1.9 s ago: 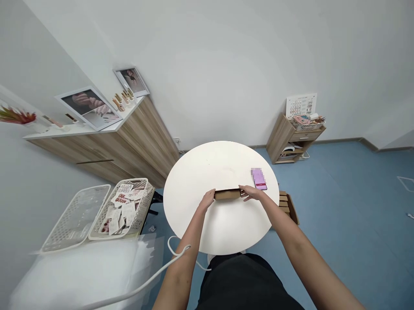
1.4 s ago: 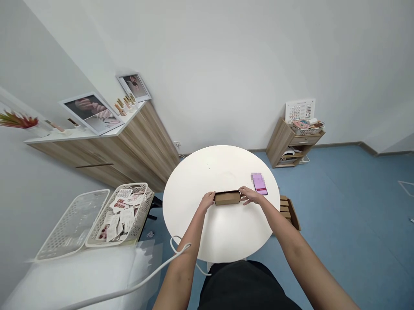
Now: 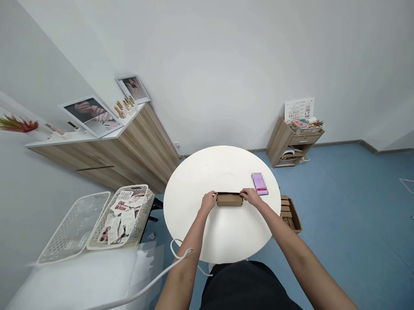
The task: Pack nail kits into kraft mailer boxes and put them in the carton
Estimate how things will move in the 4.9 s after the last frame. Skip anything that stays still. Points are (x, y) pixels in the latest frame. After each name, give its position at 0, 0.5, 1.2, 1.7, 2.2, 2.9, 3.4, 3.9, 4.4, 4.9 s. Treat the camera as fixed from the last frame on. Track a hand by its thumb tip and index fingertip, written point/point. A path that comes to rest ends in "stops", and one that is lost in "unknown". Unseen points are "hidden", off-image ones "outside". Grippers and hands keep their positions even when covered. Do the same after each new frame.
kraft mailer box: (230, 200) (228, 200) (229, 202) (228, 200) (237, 203) (378, 225) (334, 209) (300, 205) (298, 205) (308, 208)
left hand: (216, 195)/(218, 195) (216, 194)/(215, 196) (217, 202)/(219, 190) (217, 210)/(219, 197) (222, 209)/(225, 202) (307, 232)/(305, 222) (295, 237)/(287, 226) (282, 229)/(279, 218) (284, 230)/(280, 217) (303, 215)/(305, 210)
right hand: (242, 194)/(239, 196) (240, 193)/(238, 196) (239, 196)/(237, 198) (241, 207)/(236, 198) (243, 209)/(241, 194) (336, 239)/(330, 226) (323, 227)/(314, 219) (296, 220)/(291, 214) (295, 221)/(292, 212) unknown

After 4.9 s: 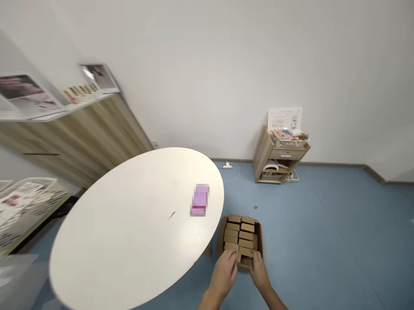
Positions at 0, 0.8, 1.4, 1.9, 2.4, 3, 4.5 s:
clear hinged plastic case: hidden hidden hidden hidden hidden outside (11, 241)
left hand: (234, 263)/(242, 254) outside outside outside outside outside (58, 232)/(76, 226)

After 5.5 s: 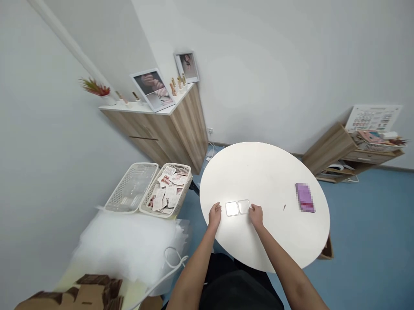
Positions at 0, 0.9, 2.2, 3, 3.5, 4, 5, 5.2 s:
press-on nail card: hidden hidden (205, 201) (232, 208) (230, 207) (234, 212) hidden hidden
left hand: (220, 208)/(220, 203) (172, 215)/(164, 208) (200, 201)/(200, 199) (228, 206)/(230, 203) (225, 209)/(224, 202) (227, 220)/(227, 210) (229, 229)/(236, 216) (231, 227)/(235, 211)
right hand: (249, 207)/(249, 206) (178, 191)/(177, 188) (205, 210)/(204, 196) (249, 213)/(251, 207) (248, 208)/(247, 207) (241, 210)/(236, 206) (241, 226)/(236, 215) (240, 222)/(236, 210)

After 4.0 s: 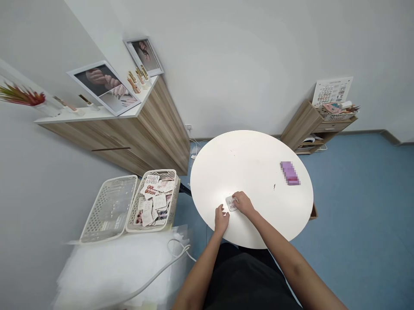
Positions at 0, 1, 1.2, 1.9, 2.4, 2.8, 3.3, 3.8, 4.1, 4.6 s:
clear hinged plastic case: (232, 203) (233, 202) (232, 203) (238, 175) (243, 177) stops
press-on nail card: (231, 204) hidden hidden (238, 175) (243, 177) stops
white foam wrapping sheet: hidden hidden hidden hidden hidden hidden (132, 273) (132, 274) (131, 277) (126, 289)
left hand: (226, 213)/(224, 204) (230, 221)/(234, 207) (231, 219)/(232, 203) (238, 222)/(224, 199) (237, 215)/(228, 203) (171, 267)/(174, 259) (148, 304)/(148, 277) (143, 307)/(151, 286) (141, 308)/(150, 293) (145, 297)/(150, 287)
right hand: (237, 200)/(232, 198) (240, 215)/(233, 206) (239, 212)/(233, 202) (242, 179)/(240, 173) (229, 187)/(226, 181) (183, 238)/(176, 235) (163, 267)/(156, 269) (169, 266)/(160, 263) (168, 267)/(159, 264) (163, 256)/(149, 258)

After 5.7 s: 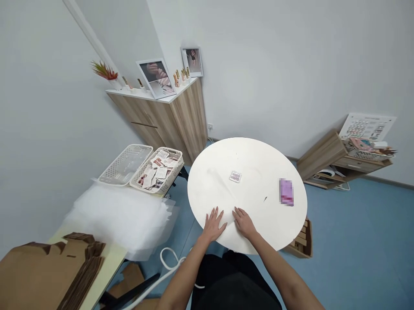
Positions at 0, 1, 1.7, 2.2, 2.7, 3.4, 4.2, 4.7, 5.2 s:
clear hinged plastic case: (235, 177) (234, 176) (220, 199) (216, 206) (216, 206) (219, 206) (214, 202) (211, 197) (215, 195)
white foam wrapping sheet: (221, 200) hidden (217, 194) (215, 202) (217, 196) (218, 195) (214, 198) (211, 194) (215, 194)
right hand: (236, 220)/(231, 212) (235, 180)/(237, 172) (222, 205)/(221, 192) (219, 212)/(216, 199) (221, 217)/(223, 211) (229, 205)/(227, 200) (220, 202)/(217, 201) (217, 194)/(216, 190) (226, 197)/(233, 193)

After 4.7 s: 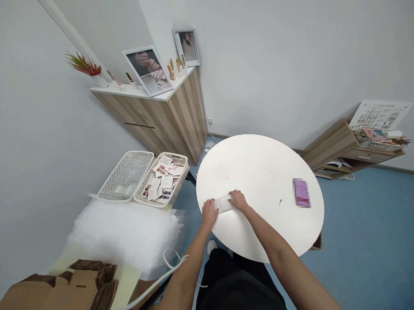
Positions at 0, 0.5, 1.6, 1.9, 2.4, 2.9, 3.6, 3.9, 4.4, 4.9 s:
white foam wrapping sheet: (223, 201) (228, 200) (222, 204) (222, 204) (228, 201) (229, 202) (228, 197) (230, 194) (228, 193) (233, 181)
left hand: (216, 208)/(217, 201) (227, 218)/(230, 204) (214, 218)/(210, 209) (214, 212)/(212, 213) (228, 215)/(229, 212) (228, 220)/(232, 213) (225, 212)/(229, 205) (226, 198)/(229, 194) (223, 192)/(225, 186) (228, 216)/(228, 203)
right hand: (229, 199)/(228, 195) (240, 202)/(246, 197) (229, 227)/(227, 211) (228, 228)/(227, 213) (232, 225)/(226, 210) (238, 209)/(230, 205) (233, 199)/(228, 199) (239, 197)/(234, 193) (231, 203)/(227, 196) (236, 187)/(234, 182)

